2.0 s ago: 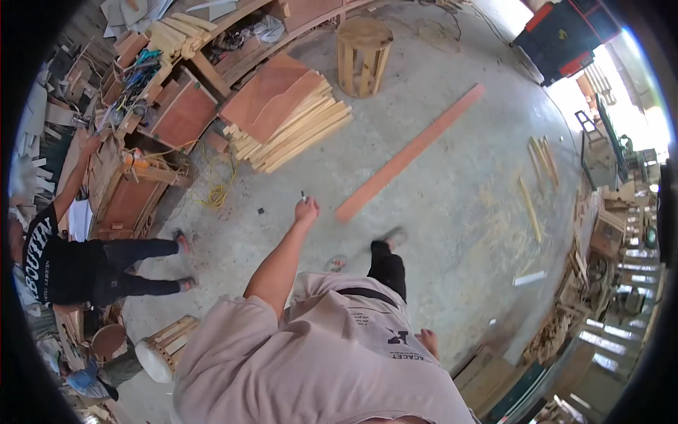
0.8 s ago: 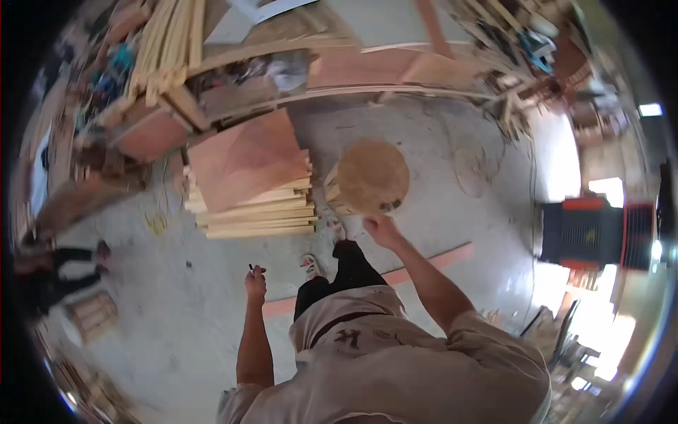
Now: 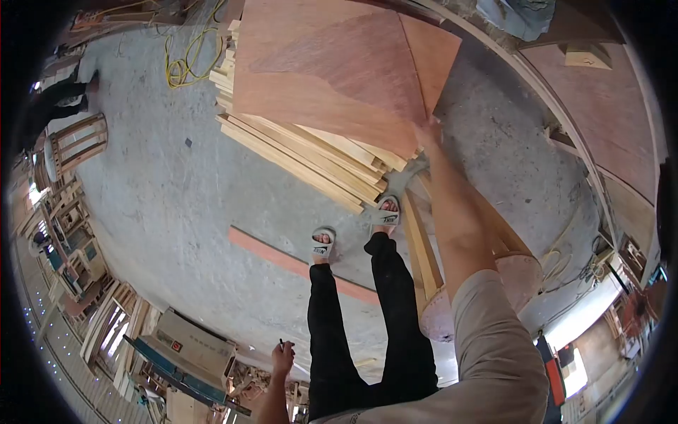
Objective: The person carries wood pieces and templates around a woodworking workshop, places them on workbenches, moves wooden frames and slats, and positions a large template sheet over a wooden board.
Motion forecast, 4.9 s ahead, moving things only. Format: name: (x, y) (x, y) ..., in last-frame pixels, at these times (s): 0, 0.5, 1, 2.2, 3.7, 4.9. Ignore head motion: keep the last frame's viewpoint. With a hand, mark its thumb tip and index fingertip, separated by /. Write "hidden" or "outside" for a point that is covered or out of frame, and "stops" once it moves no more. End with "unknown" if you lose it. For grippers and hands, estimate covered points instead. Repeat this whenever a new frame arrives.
marker pen: (282, 344) (265, 273) (292, 249) (617, 213) hidden hidden
left hand: (289, 345)/(294, 349) (275, 280)/(279, 285) (303, 257)/(303, 261) (545, 32)/(531, 40) outside unknown
right hand: (411, 121)/(420, 121) (355, 201)/(358, 201) (429, 287)/(432, 286) (618, 204)/(612, 205) (624, 167)/(617, 165) unknown

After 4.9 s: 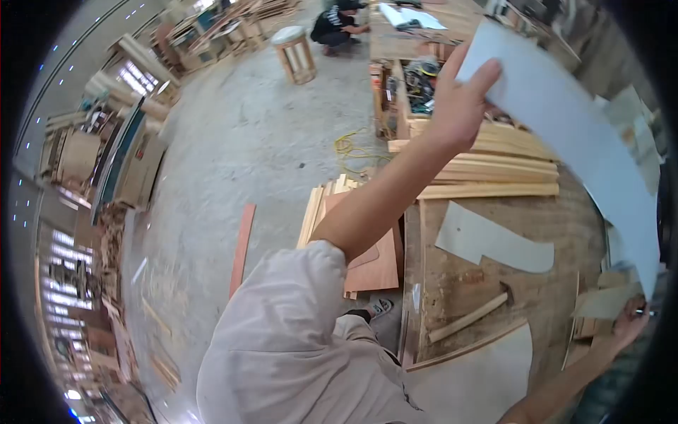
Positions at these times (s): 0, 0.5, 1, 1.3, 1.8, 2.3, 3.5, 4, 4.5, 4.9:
marker pen: (642, 313) (553, 394) outside outside outside outside (509, 423) (593, 283) outside outside
long curved white template strip: (577, 127) (509, 166) (518, 221) (552, 247) stops
large white template sheet: (477, 382) (477, 382) (477, 382) (486, 406) (492, 413) (485, 416) (584, 336) (542, 175) (527, 197) (539, 194)
left hand: (496, 71)/(481, 46) (471, 159)/(469, 149) (421, 193)/(419, 189) (445, 348)/(448, 341) (442, 370)/(454, 355) (459, 352)/(464, 336) (634, 286)/(626, 277) (481, 136)/(478, 137) (463, 186)/(453, 179) (470, 311)/(472, 305)
right hand: (644, 303)/(641, 301) (599, 245)/(593, 249) (469, 419)/(462, 416) outside outside outside (506, 418)/(504, 416) (589, 275)/(586, 278) (444, 421)/(436, 415) outside

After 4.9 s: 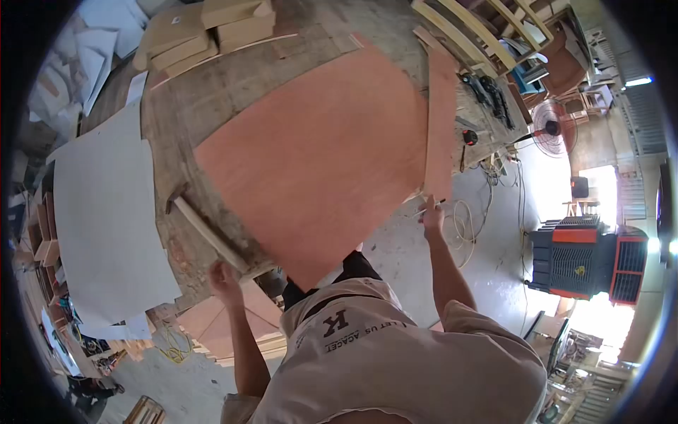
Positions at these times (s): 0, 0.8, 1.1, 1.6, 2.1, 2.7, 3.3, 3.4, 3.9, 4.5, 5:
marker pen: (426, 208) (461, 184) (478, 205) (474, 165) (453, 126) hidden hidden hidden hidden hidden hidden
narrow curved plywood piece: (441, 122) (459, 135) (458, 142) (371, 195) (340, 127) (378, 94) stops
large plywood board: (312, 159) (312, 159) (312, 159) (312, 159) (354, 141) (375, 103) stops
claw hammer with dark wooden handle: hidden hidden hidden hidden (454, 48) (454, 48) (454, 48) (454, 48) (448, 37) (386, 74) (386, 74)
short plywood slat: hidden hidden hidden hidden hidden (486, 64) (485, 63) (487, 59) (483, 70) (449, 50) (451, 45)
left hand: (222, 266)/(217, 262) (358, 232)/(352, 231) (358, 172)/(353, 169) (302, 193)/(306, 178) (314, 186)/(315, 176) (456, 94)/(455, 99) (446, 50)/(435, 51) (452, 47)/(446, 52) (461, 40)/(456, 41) (447, 66)/(432, 61) (457, 47)/(448, 49)
right hand: (433, 195)/(422, 207) (454, 182)/(454, 183) (475, 207)/(478, 209) (472, 169)/(474, 165) (456, 131)/(452, 128) (480, 71)/(478, 68) (490, 64)/(485, 64) (491, 57)/(487, 57) (487, 67)/(482, 68) (450, 58)/(451, 50) (456, 47)/(462, 49)

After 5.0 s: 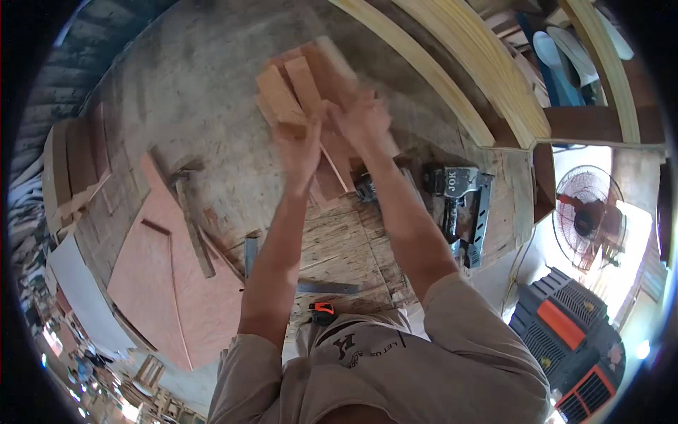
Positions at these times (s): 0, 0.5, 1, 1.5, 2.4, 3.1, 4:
short plywood slat: (311, 106) (305, 110) (281, 137) hidden hidden hidden hidden
bunch of short plywood slats: (318, 114) (306, 111) (285, 132) (499, 224) (543, 237) hidden hidden
curved slatted wooden frame: (498, 64) (498, 64) (498, 64) (498, 64) outside outside outside
left hand: (316, 118)/(301, 119) (291, 107)/(277, 112) (256, 132)/(268, 130) (515, 224)/(501, 201) (441, 268)/(432, 261) (408, 375)/(408, 372) (412, 388)/(411, 385)
right hand: (330, 105)/(364, 91) (306, 93)/(331, 94) (283, 128)/(303, 113) (510, 231)/(504, 221) (611, 77)/(590, 52) unknown

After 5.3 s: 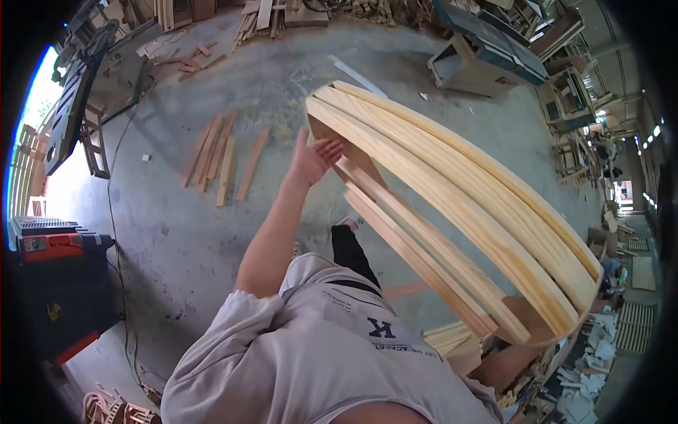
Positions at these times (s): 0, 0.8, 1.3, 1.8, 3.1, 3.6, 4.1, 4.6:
curved slatted wooden frame: (450, 207) (394, 14) outside (333, 15) hidden hidden hidden hidden
left hand: (303, 130)/(329, 138) outside outside (370, 15)/(358, 18) (463, 198)/(454, 193) (426, 394)/(424, 393) (421, 369)/(419, 366) outside/(445, 423)
right hand: (546, 299)/(545, 286) (483, 200)/(475, 205) (467, 195)/(462, 204) (435, 153)/(428, 162) (355, 304)/(348, 301) (305, 336)/(302, 327) (301, 414)/(303, 409) outside

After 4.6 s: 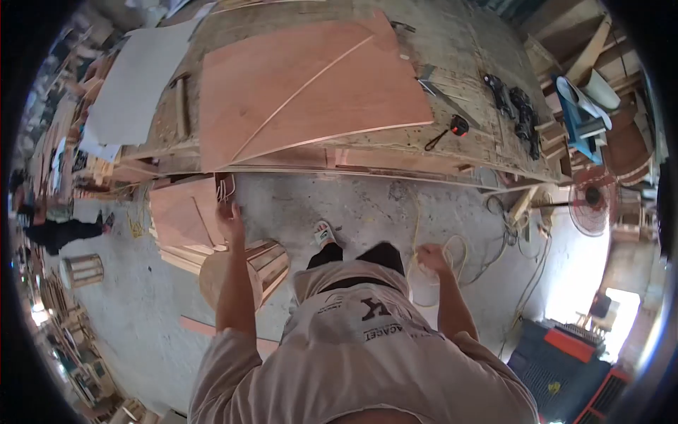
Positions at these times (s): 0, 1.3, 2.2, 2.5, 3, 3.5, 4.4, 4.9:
marker pen: hidden hidden (413, 56) (440, 49) (439, 120) (436, 118) (301, 155) (294, 136)
narrow curved plywood piece: (291, 90) (307, 77) (306, 83) (306, 70) (308, 73) (295, 80) (296, 102) (199, 117)
large plywood board: (307, 93) (307, 93) (307, 93) (307, 93) (314, 88) (294, 92) (287, 98) (287, 98)
claw hammer with dark wooden handle: (400, 32) (400, 32) (400, 36) (425, 44) stops
metal try square: (440, 93) (427, 90) (456, 87) stops
left hand: (234, 205)/(225, 204) (254, 159)/(227, 146) (258, 166)/(228, 157) (262, 148)/(231, 141) (263, 152)/(235, 134) (264, 147)/(240, 116) (252, 164)/(243, 171) (192, 181)/(198, 199)
right hand: (418, 249)/(419, 255) (434, 107)/(437, 100) (403, 57)/(414, 61) (431, 49)/(440, 54) (430, 122)/(438, 126) (428, 118)/(436, 121) (295, 161)/(299, 172) (289, 120)/(285, 136)

